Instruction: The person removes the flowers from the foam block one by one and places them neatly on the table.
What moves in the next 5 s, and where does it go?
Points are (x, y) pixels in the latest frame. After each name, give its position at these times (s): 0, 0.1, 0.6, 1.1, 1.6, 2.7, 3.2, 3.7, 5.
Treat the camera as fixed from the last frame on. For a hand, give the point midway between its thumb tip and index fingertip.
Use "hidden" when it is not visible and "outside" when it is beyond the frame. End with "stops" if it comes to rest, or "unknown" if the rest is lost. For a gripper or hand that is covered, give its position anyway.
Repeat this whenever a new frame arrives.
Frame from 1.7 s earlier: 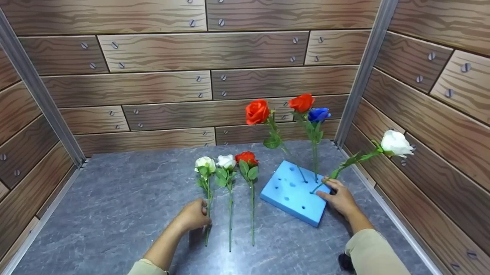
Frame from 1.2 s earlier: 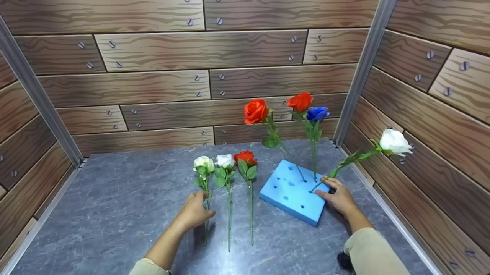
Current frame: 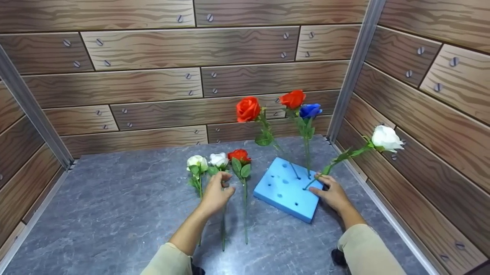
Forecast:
long-stemmed red rose: (267, 134) (267, 134) (267, 134) (267, 134) (267, 134) (267, 134) (266, 146) (265, 148) (241, 140)
left hand: (242, 185) (248, 184) (268, 181) (280, 178) (291, 176) (299, 173) (301, 175) (301, 175) (289, 170)

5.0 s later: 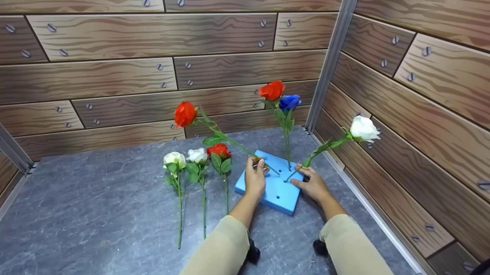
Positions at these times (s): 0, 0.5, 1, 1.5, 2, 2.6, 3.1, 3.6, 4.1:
long-stemmed red rose: (220, 134) (223, 122) (228, 119) (226, 121) (219, 124) (219, 130) (209, 142) (198, 145) (186, 148)
left hand: (270, 163) (271, 158) (268, 158) (266, 166) (256, 170) (246, 181) (235, 188) (222, 190) (208, 192)

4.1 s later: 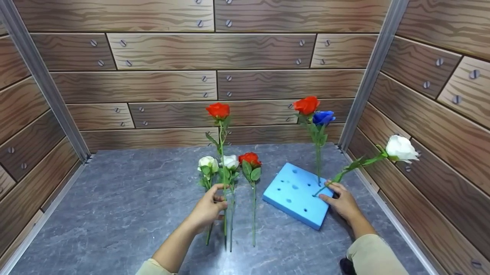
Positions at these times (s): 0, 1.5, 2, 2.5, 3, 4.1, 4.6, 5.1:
long-stemmed red rose: (222, 153) (185, 171) (183, 183) stops
left hand: (237, 196) (196, 210) (190, 215) (190, 216) (190, 219) (209, 188) (233, 182) (259, 181)

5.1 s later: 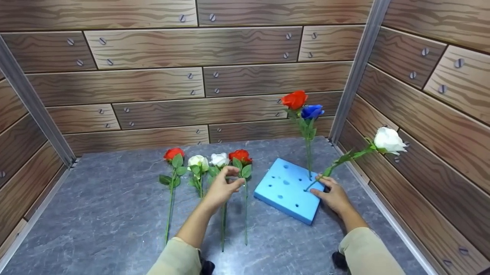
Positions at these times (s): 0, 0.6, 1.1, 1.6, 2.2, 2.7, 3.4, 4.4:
large white rose with leafy stem: (354, 155) (354, 155) (354, 155) (354, 155) (354, 155) (354, 155) (342, 153) (294, 135)
left hand: (250, 178) (279, 183) (300, 186) (313, 185) (317, 186) (319, 189) (317, 188) (307, 179)

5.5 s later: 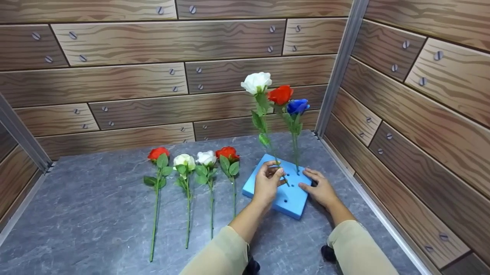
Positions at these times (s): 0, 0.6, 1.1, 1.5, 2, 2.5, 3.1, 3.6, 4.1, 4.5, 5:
large white rose with leafy stem: (264, 125) (251, 127) (241, 130) (235, 131) (227, 135) (218, 141) (203, 147) (196, 150) (175, 156) (158, 164) (141, 174)
left hand: (288, 169) (276, 172) (267, 173) (259, 175) (249, 177) (237, 181) (219, 187) (210, 191) (192, 195) (175, 202) (159, 209)

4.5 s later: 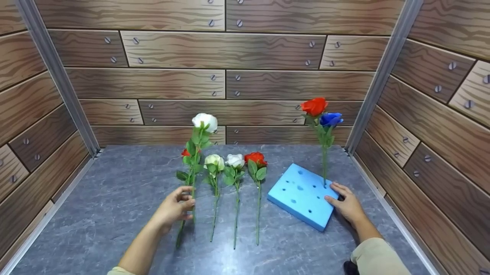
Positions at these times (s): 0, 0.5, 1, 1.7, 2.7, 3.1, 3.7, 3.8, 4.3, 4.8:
large white rose with leafy stem: (195, 159) (180, 166) (167, 175) (160, 186) stops
left hand: (204, 197) (189, 202) (175, 208) (165, 216) (169, 209) (182, 195) (219, 183) (227, 182) (264, 179) (291, 182)

